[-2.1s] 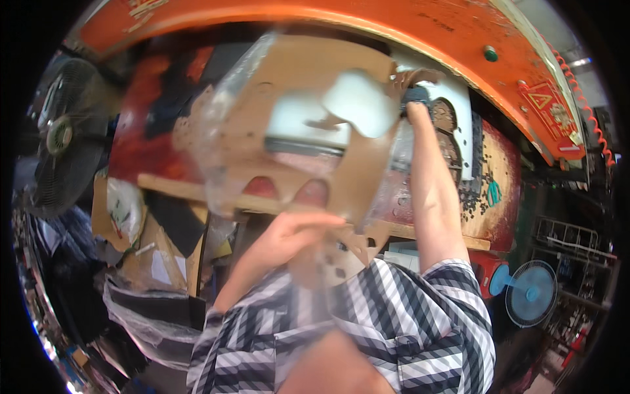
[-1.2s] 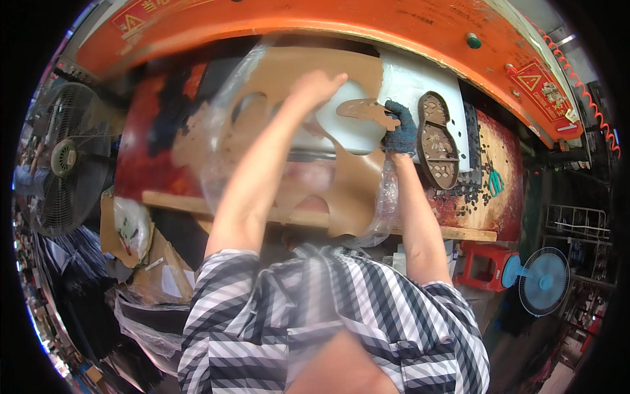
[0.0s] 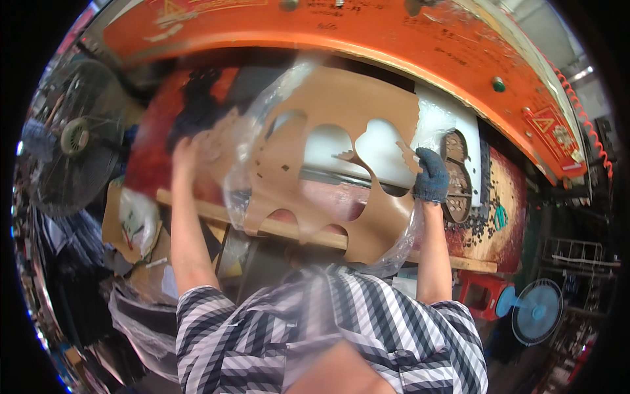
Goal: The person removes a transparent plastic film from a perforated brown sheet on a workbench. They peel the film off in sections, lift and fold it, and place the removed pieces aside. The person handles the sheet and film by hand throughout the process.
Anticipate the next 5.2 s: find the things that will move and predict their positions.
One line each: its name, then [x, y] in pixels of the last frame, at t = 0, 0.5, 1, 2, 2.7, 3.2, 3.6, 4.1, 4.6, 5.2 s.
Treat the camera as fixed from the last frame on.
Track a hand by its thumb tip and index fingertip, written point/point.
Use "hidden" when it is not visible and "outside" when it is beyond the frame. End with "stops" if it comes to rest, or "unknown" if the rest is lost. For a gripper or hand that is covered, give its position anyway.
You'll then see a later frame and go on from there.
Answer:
perforated brown sheet: [335, 158] [360, 150] [368, 159] [321, 182] [316, 171] [321, 165] [319, 161] [321, 137] [346, 107] [345, 92]
transparent plastic film: [251, 128] [283, 116] [301, 133] [302, 131] [304, 116] [291, 82] stops
sole-shaped metal cutting die: [456, 175] [453, 172] [482, 186] [355, 122] [374, 106] stops
small brown heel cutout: [219, 140] [239, 136] [239, 136] hidden hidden hidden hidden hidden hidden hidden
red sliding press table with wooden edge: [330, 187] [330, 187] [330, 187] [330, 187] [330, 187] [330, 187] [330, 187] [332, 165] [356, 122] [358, 117]
left hand: [196, 140]/[186, 134] [303, 177]/[295, 163] [308, 194]/[304, 179] [295, 186]/[304, 175] [284, 178]/[284, 164] [286, 208]/[278, 196] [288, 205]/[282, 194] [292, 179]/[291, 178] [323, 142]/[318, 130] [342, 113]/[334, 94]
right hand: [422, 165]/[418, 150] [436, 190]/[465, 168] [494, 190]/[491, 184] [331, 132]/[361, 118] [349, 108]/[379, 103] [371, 156]/[386, 155] [367, 146]/[380, 151] [371, 124]/[385, 129] [472, 108]/[465, 109] [421, 131]/[428, 127]

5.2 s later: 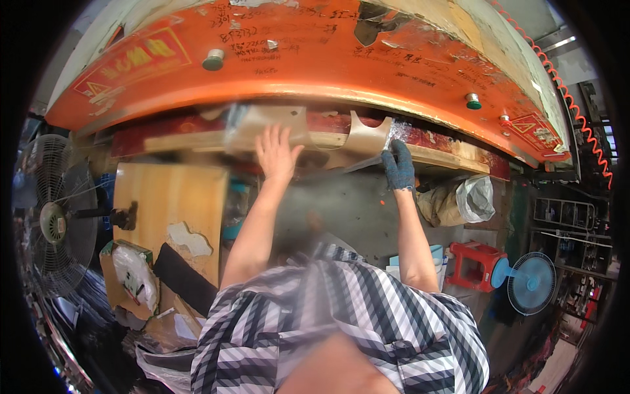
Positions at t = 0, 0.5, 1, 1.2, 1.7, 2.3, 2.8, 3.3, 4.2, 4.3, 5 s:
perforated brown sheet: [295, 138] [302, 144] [317, 139] [321, 141] [320, 140] [305, 141] [300, 158] [299, 205] [327, 247] [328, 237] [345, 216]
transparent plastic film: [234, 126] [234, 126] [234, 126] [234, 126] [234, 126] [234, 126] [234, 126] [234, 126] [289, 173] [289, 167] [277, 164]
sole-shaped metal cutting die: [328, 151] [328, 151] [328, 151] [328, 151] [328, 151] [328, 151] [328, 151] [323, 144] [365, 172] [366, 172] [416, 181]
red sliding press table with wooden edge: [320, 133] [321, 126] [326, 126] [330, 127] [327, 125] [319, 124] [304, 153] [291, 196] [313, 221] stops
left hand: [300, 146]/[287, 128] [300, 148]/[289, 127] [318, 151]/[314, 135] [317, 150]/[314, 134] [323, 145]/[320, 128] [326, 152]/[314, 139] [316, 214]/[315, 202] [297, 261]/[294, 253] [345, 233]/[338, 211] [343, 217]/[334, 191] [317, 186]/[309, 180]
right hand: [386, 150]/[394, 141] [375, 149]/[388, 135] [418, 134]/[411, 136] [475, 104]/[465, 108] [389, 155]/[397, 144] [385, 150]/[391, 147] [352, 128]/[369, 117] [298, 149]/[343, 115] [375, 165]/[366, 145] [379, 166]/[368, 147] [407, 197]/[418, 180]

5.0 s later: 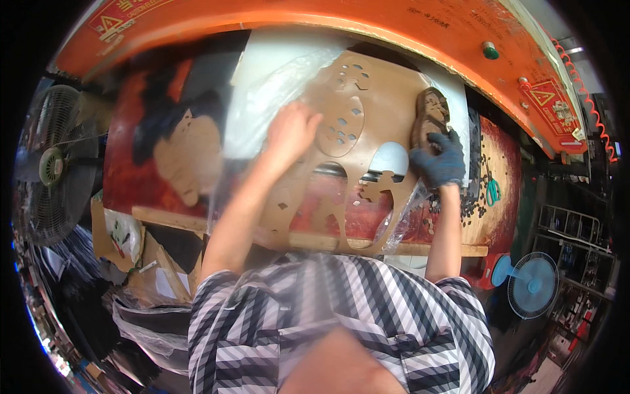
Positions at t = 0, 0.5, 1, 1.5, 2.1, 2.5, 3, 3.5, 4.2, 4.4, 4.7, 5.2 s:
perforated brown sheet: [349, 160] [329, 162] [356, 160] [327, 160] [330, 156] [351, 151] [335, 160] [356, 164] [355, 161] [347, 157] [343, 160] [353, 163]
transparent plastic film: [281, 98] [281, 98] [281, 98] [281, 98] [281, 98] [281, 98] [281, 98] [281, 98] [279, 105] [268, 108] stops
sole-shaped metal cutting die: [430, 133] [433, 140] [433, 140] [433, 140] [433, 140] [433, 140] [433, 140] [429, 130] [438, 121] [383, 93] [376, 94] [391, 108]
brown perforated oval cutout: [341, 125] [342, 115] [345, 128] [80, 205] [199, 159] [199, 159] [199, 159] hidden hidden hidden hidden hidden
small brown heel cutout: [352, 76] [352, 76] [352, 76] [352, 76] [352, 76] [350, 71] [192, 120] [200, 145] hidden hidden hidden hidden
left hand: [321, 121]/[314, 117] [323, 115]/[322, 110] [337, 108]/[337, 111] [89, 194]/[94, 168] [209, 103]/[194, 88] [350, 74]/[345, 56] [177, 115]/[178, 123] [339, 198]/[340, 172] [346, 198]/[351, 179] [344, 198]/[349, 179] [344, 198]/[347, 179] [349, 197]/[353, 178]
right hand: [420, 148]/[432, 134] [330, 146]/[341, 143] [396, 166]/[399, 160] [372, 114]/[373, 106] [373, 116]/[375, 111] [367, 121]/[370, 117] [366, 120]/[369, 116] [407, 166]/[437, 137] [440, 150]/[438, 128] [385, 130]/[392, 110] [377, 133]/[387, 105] [455, 167]/[462, 168]

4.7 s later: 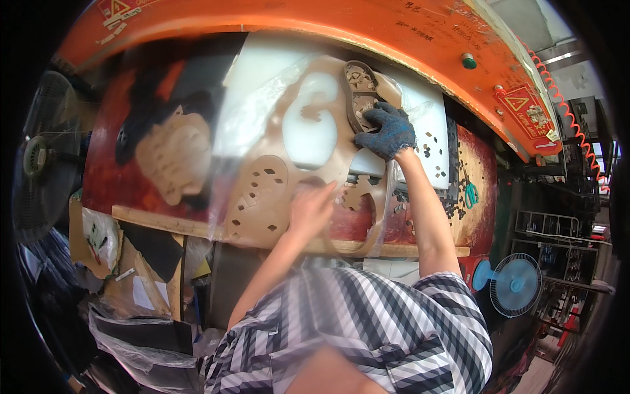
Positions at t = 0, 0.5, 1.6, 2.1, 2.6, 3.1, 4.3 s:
perforated brown sheet: [330, 163] [340, 165] [341, 158] [352, 153] [348, 152] [339, 153] [338, 146]
transparent plastic film: [256, 113] [256, 113] [399, 163] [398, 185] [417, 176] [260, 87] [260, 87]
sole-shaped metal cutting die: [363, 100] [377, 113] [373, 110] [387, 109] [381, 111] [377, 107] [364, 89]
left hand: [331, 201]/[334, 181] [336, 199]/[341, 180] [374, 160]/[410, 140] [390, 149]/[417, 128] [388, 152]/[410, 131] [297, 182]/[297, 177] [331, 95]/[323, 71]
right hand: [363, 138]/[372, 112] [435, 171]/[442, 172] [399, 179]/[400, 180] [404, 200]/[402, 195] [421, 203]/[423, 201] [385, 146]/[404, 125] [358, 125]/[373, 102]

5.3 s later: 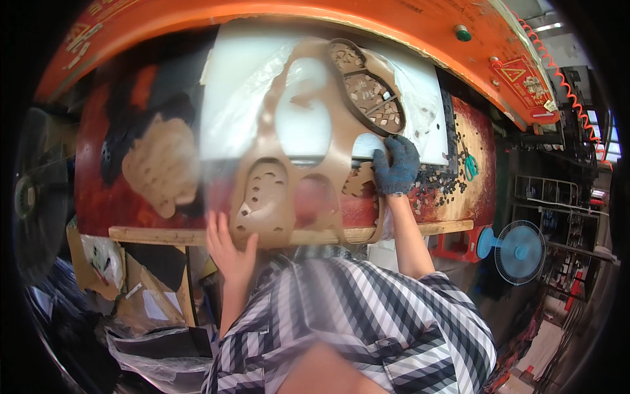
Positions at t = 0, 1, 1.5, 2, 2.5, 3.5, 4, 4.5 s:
perforated brown sheet: [330, 153] [302, 139] [292, 131] [303, 93] [299, 102] [276, 97] [282, 116] [285, 153]
sole-shaped metal cutting die: [367, 89] [367, 89] [367, 89] [367, 89] [367, 89] [367, 89] [367, 89] [356, 81]
red sliding press table with wooden edge: [300, 177] [300, 177] [288, 173] [299, 125] [312, 104] [301, 94] [294, 123] [284, 162]
left hand: [246, 227]/[228, 212] [197, 215]/[188, 208] [279, 229]/[271, 219] [288, 172]/[277, 157] [285, 123]/[271, 102] [284, 117]/[270, 97] [283, 172]/[271, 164] [277, 228]/[272, 227]
right hand: [381, 154]/[390, 144] [359, 129]/[366, 126] [364, 125]/[368, 122] [404, 73]/[398, 76] [453, 75]/[447, 77] [383, 148]/[377, 150] [391, 157]/[383, 159] [344, 100]/[377, 67]

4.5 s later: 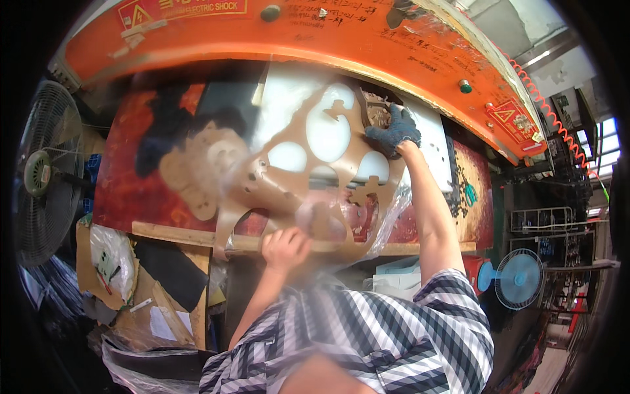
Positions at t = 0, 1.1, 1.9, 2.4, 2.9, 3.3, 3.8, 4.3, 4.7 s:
perforated brown sheet: [320, 172] [349, 163] [359, 163] [365, 158] [367, 157] [376, 160] [370, 163] [366, 163] [359, 168]
transparent plastic film: [394, 207] [278, 118] [292, 134] [297, 127] [297, 132] [313, 140] [301, 137] [297, 119] [291, 118]
sole-shaped metal cutting die: [379, 116] [417, 148] [445, 161] [450, 166] stops
red sliding press table with wooden edge: [305, 187] [323, 208] stops
left hand: [308, 238]/[303, 237] [334, 179]/[352, 152] [367, 160]/[364, 157] [368, 140]/[376, 151] [363, 149]/[370, 156] [369, 170]/[381, 161] [378, 171]/[377, 167] [387, 162]/[389, 137] [396, 190]/[401, 160]
right hand: [369, 132]/[395, 106] [434, 141]/[420, 132] [426, 175]/[439, 157] [391, 175]/[397, 160] [433, 170]/[430, 167] [402, 180]/[403, 171] [436, 189]/[429, 194] [412, 169]/[407, 173] [407, 195]/[402, 198]

